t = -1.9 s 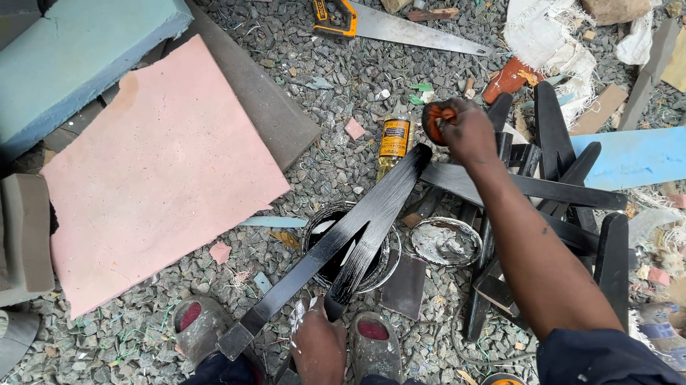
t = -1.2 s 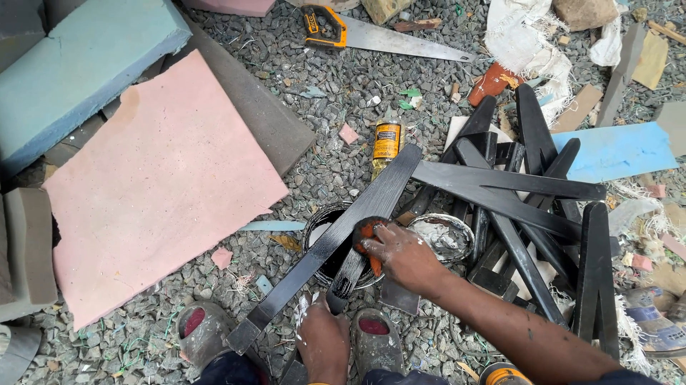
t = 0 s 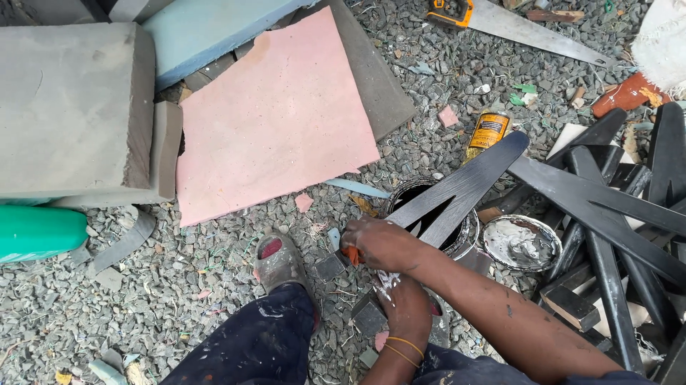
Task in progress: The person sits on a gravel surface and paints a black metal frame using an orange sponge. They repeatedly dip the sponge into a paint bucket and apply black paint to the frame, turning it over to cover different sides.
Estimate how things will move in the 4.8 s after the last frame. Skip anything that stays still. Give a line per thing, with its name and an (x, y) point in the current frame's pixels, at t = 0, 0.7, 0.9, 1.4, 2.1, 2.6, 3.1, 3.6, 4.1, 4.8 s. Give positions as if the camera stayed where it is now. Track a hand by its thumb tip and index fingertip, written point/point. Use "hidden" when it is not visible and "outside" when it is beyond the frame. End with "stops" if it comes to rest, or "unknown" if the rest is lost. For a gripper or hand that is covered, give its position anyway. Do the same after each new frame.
black V-shaped frame: (459, 192) (472, 194) (461, 203) (470, 197) (469, 202) (471, 207) (483, 208) (463, 213) (465, 212) (472, 213)
orange sponge: (349, 252) (393, 225) (464, 175) (352, 249) (460, 229) (471, 230) (412, 279) (429, 256) (447, 241) (501, 198)
left hand: (418, 296)/(409, 285) (419, 295)/(417, 290) (418, 297)/(420, 294) (415, 294)/(415, 291) (420, 291)/(419, 285) (420, 289)/(418, 286) (383, 319)/(381, 315) (396, 324)/(384, 288) (395, 321)/(386, 284) (395, 321)/(384, 281)
right hand: (370, 247)/(349, 244) (409, 224)/(398, 225) (474, 180)/(474, 154) (374, 248)/(350, 241) (464, 232)/(466, 250) (485, 233)/(479, 213) (421, 291)/(415, 287) (424, 253)/(422, 252) (453, 245)/(441, 239) (516, 194)/(521, 203)

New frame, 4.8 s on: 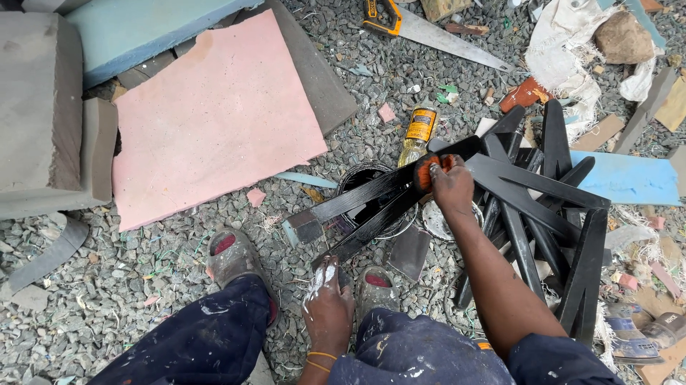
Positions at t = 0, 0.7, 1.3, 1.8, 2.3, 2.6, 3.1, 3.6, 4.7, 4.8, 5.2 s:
black V-shaped frame: (402, 186) (407, 182) (405, 187) (407, 185) (405, 186) (407, 186) (388, 194) (408, 190) (411, 187) (411, 187) (410, 193)
orange sponge: (426, 173) (340, 229) (413, 206) (389, 213) (407, 208) (380, 209) (401, 179) (327, 203) (426, 142) (441, 135) (369, 185)
left hand: (342, 293)/(329, 257) (346, 293)/(335, 259) (343, 293)/(341, 254) (344, 293)/(338, 258) (340, 293)/(338, 255) (344, 294)/(344, 256) (342, 292)/(337, 255) (344, 296)/(339, 259) (347, 288)/(343, 250) (347, 290)/(343, 251) (342, 287)/(337, 251)
right hand: (437, 168)/(442, 176) (354, 239)/(369, 247) (418, 204)/(421, 207) (396, 214)/(387, 204) (426, 201)/(411, 199) (398, 206)/(385, 207) (412, 163)/(404, 167) (319, 184)/(333, 190) (437, 144)/(437, 131) (450, 131)/(458, 127) (378, 161)/(378, 180)

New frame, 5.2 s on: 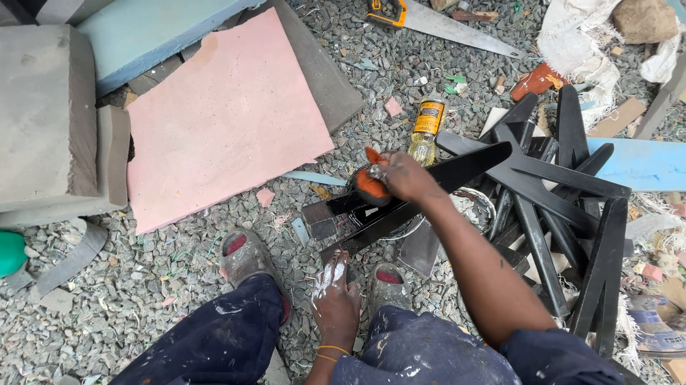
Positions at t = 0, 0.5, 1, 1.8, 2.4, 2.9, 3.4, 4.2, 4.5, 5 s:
black V-shaped frame: (413, 192) (410, 189) (408, 184) (422, 178) (426, 177) (388, 162) (360, 163) (358, 164) (357, 160) (321, 146)
orange sponge: (371, 185) (411, 169) (421, 189) (386, 216) (430, 231) (457, 230) (385, 195) (379, 202) (377, 198) (366, 207)
left hand: (346, 288)/(340, 253) (353, 283)/(341, 253) (350, 281)/(339, 248) (353, 277)/(342, 253) (359, 271)/(340, 246) (291, 254)/(298, 249) (280, 266)/(288, 257) (271, 263)/(289, 258) (271, 266)/(286, 259) (264, 272)/(278, 263)
right hand: (379, 161)/(380, 180) (418, 161)/(423, 158) (434, 182)/(439, 177) (395, 220)/(398, 202) (439, 216)/(429, 219) (473, 218)/(463, 219) (391, 196)/(392, 189) (382, 194)/(386, 198) (385, 198)/(385, 197) (374, 204)/(375, 204)

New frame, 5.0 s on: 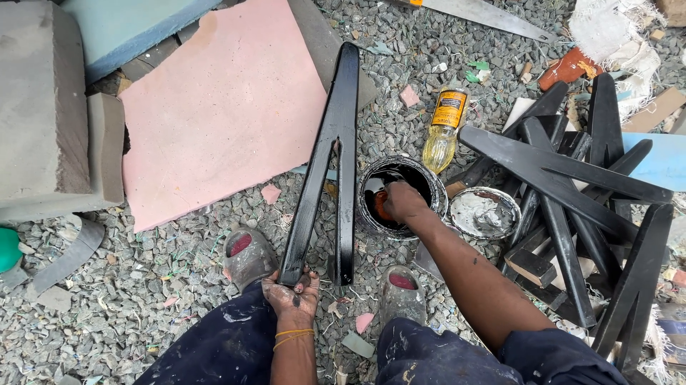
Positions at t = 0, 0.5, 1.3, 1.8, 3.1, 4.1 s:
black V-shaped frame: (338, 139) (341, 130) (341, 108) (364, 132) (379, 121) (379, 121)
orange sponge: (383, 204) (393, 219) (470, 233) (461, 228) (434, 217) (416, 100)
bucket of black paint: (402, 198) (402, 198) (402, 198) (402, 198) (358, 243) (388, 268)
left hand: (275, 273)/(290, 264) (275, 272)/(288, 261) (246, 206)/(259, 210) (254, 200)/(279, 203) (367, 201)/(351, 208) (401, 220)/(395, 210)
right hand: (392, 202)/(392, 202) (386, 207)/(395, 209) (472, 227)/(457, 217) (450, 210)/(442, 196) (451, 203)/(440, 210) (420, 94)/(413, 94)

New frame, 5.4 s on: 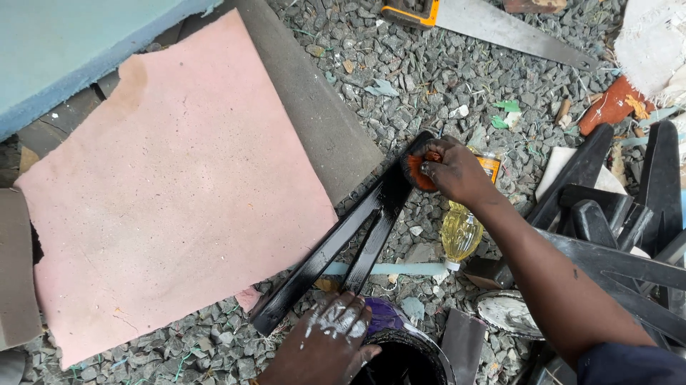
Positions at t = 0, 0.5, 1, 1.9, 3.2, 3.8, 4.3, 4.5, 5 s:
orange sponge: (421, 169) (402, 152) (405, 157) (365, 216) (397, 207) (427, 318) outside (422, 377) (400, 340)
bucket of black paint: (397, 355) (397, 355) (397, 355) (397, 355) (397, 355) (394, 382) (440, 359) stops
left hand: (378, 353)/(365, 312) (330, 337)/(323, 348) (302, 377)/(306, 372) (328, 384)/outside (353, 383)/outside outside/(335, 364) outside/(352, 383) outside outside
right hand: (428, 167)/(416, 166) (403, 142)/(401, 139) (398, 142)/(403, 151) (365, 213)/(371, 220) (402, 203)/(396, 202) (435, 318)/(434, 301) outside outside/(440, 374) (405, 350)/(409, 359)

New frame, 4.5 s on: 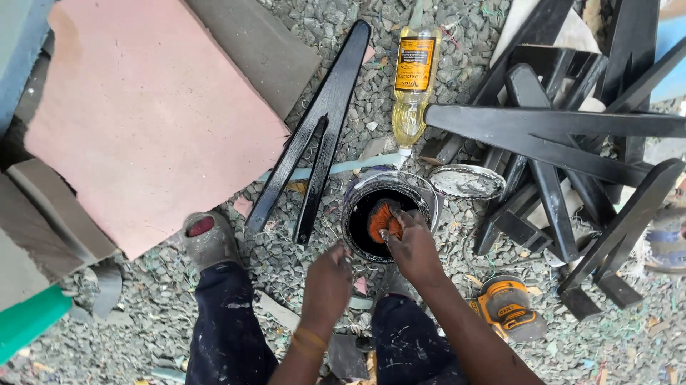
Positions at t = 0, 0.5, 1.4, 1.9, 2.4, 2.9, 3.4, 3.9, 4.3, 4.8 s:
orange sponge: (384, 220) (382, 200) (362, 218) (362, 229) (361, 158) (333, 197) (359, 125) (327, 210) (309, 257) (341, 151)
left hand: (342, 262)/(343, 244) (345, 268)/(343, 231) (321, 231)/(334, 222) (318, 221)/(337, 220) (306, 220)/(318, 209) (294, 216)/(311, 208) (287, 209)/(304, 210) (292, 219)/(306, 220) (287, 212)/(299, 209) (288, 207)/(299, 206)
right hand: (389, 235)/(401, 217) (385, 206)/(390, 213) (380, 207)/(380, 212) (372, 217)/(370, 213) (363, 157)/(370, 149) (334, 195)/(340, 194) (369, 125)/(375, 127) (329, 209)/(336, 204) (316, 253)/(315, 264) (345, 150)/(347, 147)

